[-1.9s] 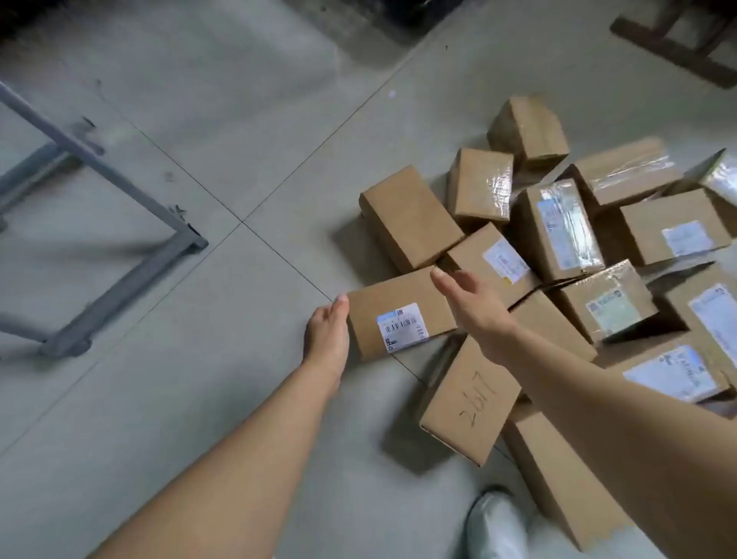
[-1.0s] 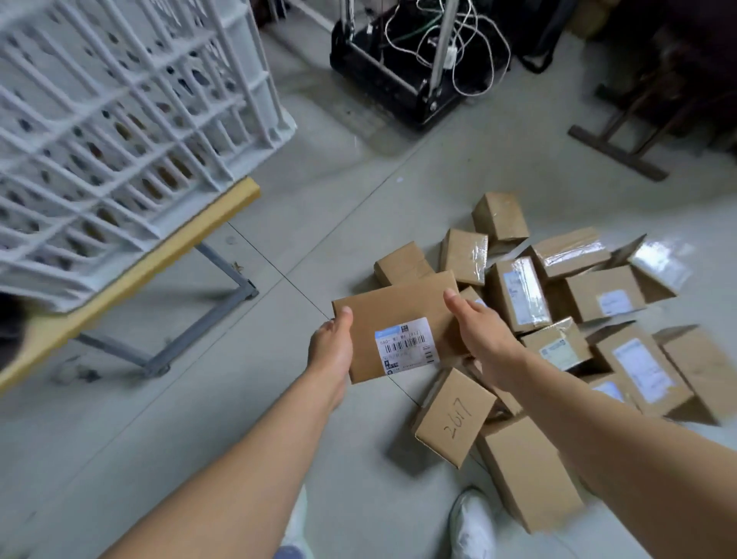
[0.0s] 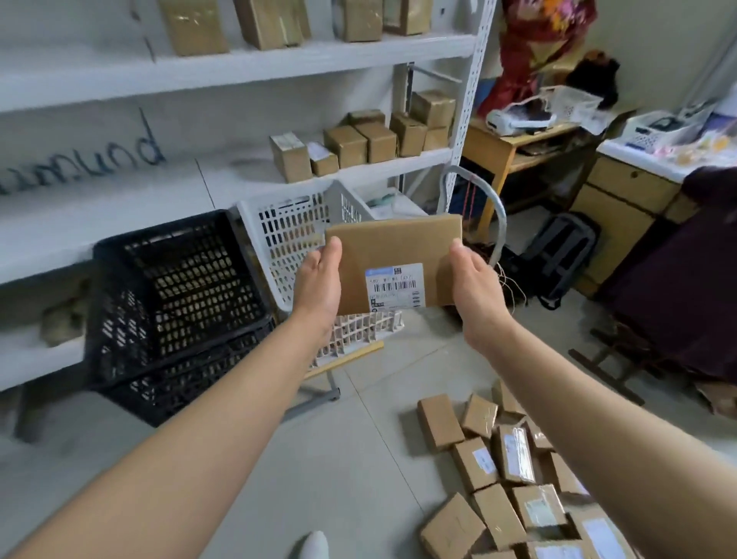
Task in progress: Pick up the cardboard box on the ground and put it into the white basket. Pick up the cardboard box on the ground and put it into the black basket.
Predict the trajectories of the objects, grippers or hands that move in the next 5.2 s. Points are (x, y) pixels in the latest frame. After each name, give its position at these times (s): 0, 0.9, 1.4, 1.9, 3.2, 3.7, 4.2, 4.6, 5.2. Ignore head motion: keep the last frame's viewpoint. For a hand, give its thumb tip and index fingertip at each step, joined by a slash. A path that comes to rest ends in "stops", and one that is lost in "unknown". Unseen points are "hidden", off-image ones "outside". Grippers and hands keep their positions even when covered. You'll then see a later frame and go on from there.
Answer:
cardboard box with blue-and-white barcode label: (394, 264) (135, 238) (215, 199) (279, 183) (287, 251) stops
left hand: (332, 235)/(343, 247) (74, 226)/(94, 240) (161, 216)/(169, 207) (235, 187)/(245, 181) unknown
right hand: (454, 243)/(434, 259) (205, 200)/(203, 215) (271, 165)/(270, 192) (318, 181)/(318, 183) (301, 252)/(305, 264) unknown

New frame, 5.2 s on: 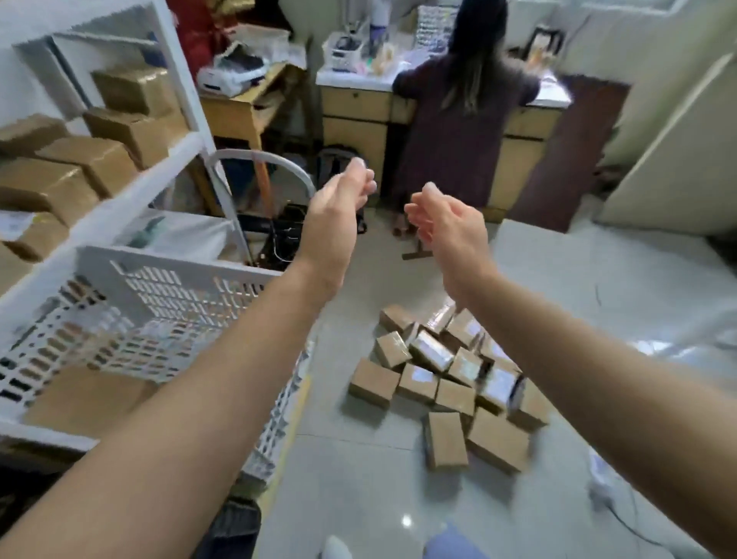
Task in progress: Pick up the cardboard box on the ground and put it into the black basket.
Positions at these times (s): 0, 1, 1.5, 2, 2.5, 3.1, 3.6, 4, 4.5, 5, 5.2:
cardboard box marked 2617: (446, 440) (446, 440) (446, 440) (449, 443) (464, 390) (471, 280) (339, 321) outside outside outside outside
left hand: (357, 164)/(381, 175) (499, 364)/(505, 376) (455, 409)/(454, 415) (450, 418)/(440, 413) (452, 372)/(440, 372) (425, 263)/(430, 278) (243, 340)/(266, 358) outside outside outside outside
right hand: (421, 186)/(405, 208) (530, 390)/(525, 401) (478, 446)/(474, 456) (470, 445)/(464, 450) (496, 376)/(491, 382) (525, 244)/(516, 259) (385, 241)/(382, 266) (44, 460)/(47, 437) outside outside outside

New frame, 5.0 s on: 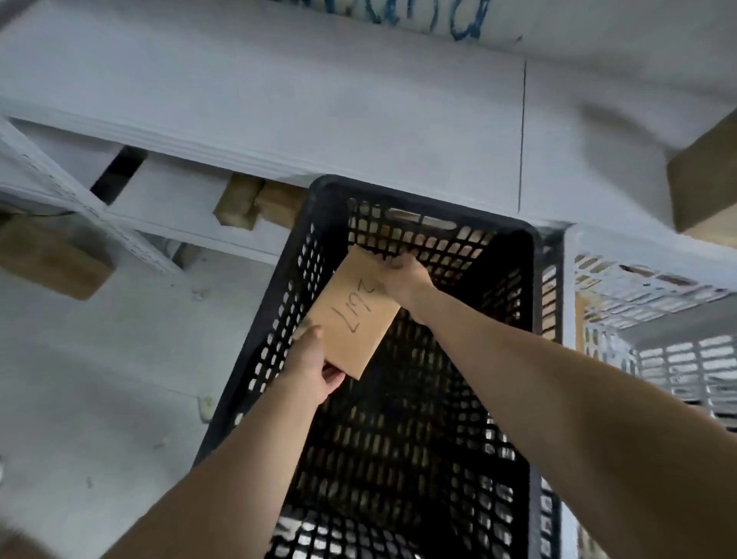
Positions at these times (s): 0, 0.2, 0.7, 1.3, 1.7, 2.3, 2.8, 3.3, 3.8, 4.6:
cardboard box marked 2617: (354, 311) (349, 305) (351, 294) (347, 299) stops
left hand: (324, 328)/(326, 336) (325, 323)/(326, 334) (331, 311)/(337, 329) (389, 140)/(406, 165) unknown
right hand: (378, 271)/(391, 261) (370, 276)/(387, 257) (371, 275)/(376, 259) (472, 152)/(462, 148) unknown

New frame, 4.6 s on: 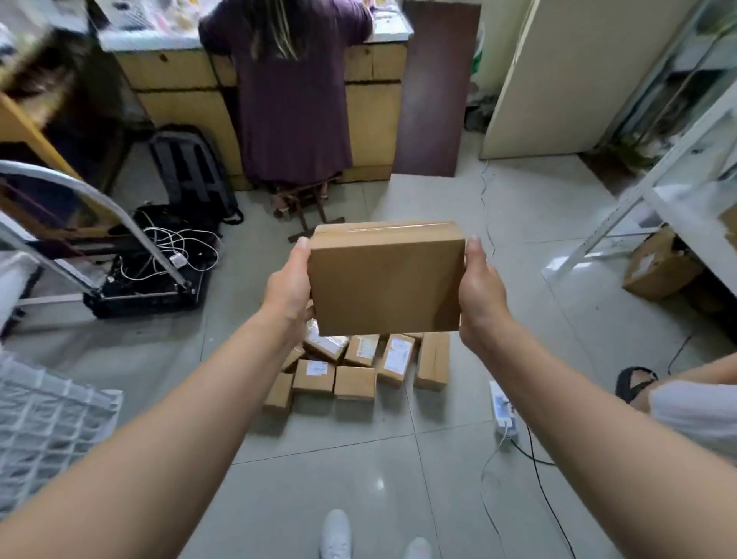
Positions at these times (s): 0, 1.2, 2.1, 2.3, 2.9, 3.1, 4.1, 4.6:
cardboard box with white-and-yellow label: (387, 279) outside hidden hidden outside outside outside outside
left hand: (306, 239)/(328, 259) outside unknown
right hand: (475, 235)/(453, 254) outside unknown

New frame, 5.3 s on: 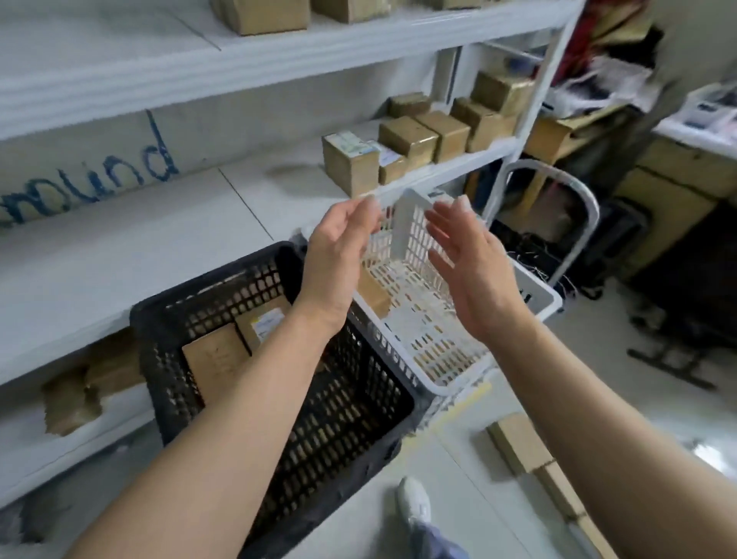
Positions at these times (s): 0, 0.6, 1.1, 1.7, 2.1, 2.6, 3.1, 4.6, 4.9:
left hand: (381, 197)/(385, 202) outside outside outside outside outside outside outside outside
right hand: (454, 198)/(427, 206) outside unknown

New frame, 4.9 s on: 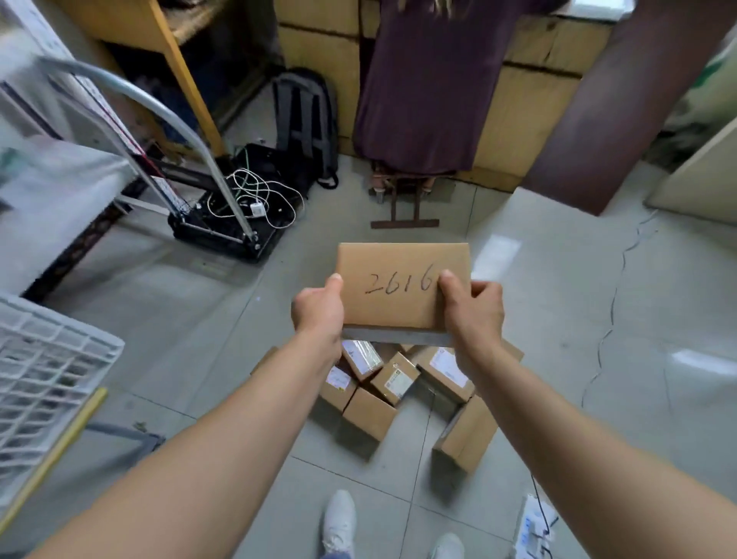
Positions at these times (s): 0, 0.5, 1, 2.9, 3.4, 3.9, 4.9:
cardboard box marked 2616: (401, 292) (147, 180) hidden outside outside outside hidden
left hand: (335, 275)/(339, 292) outside/(24, 191) unknown
right hand: (448, 268)/(461, 282) (285, 77)/(327, 118) unknown

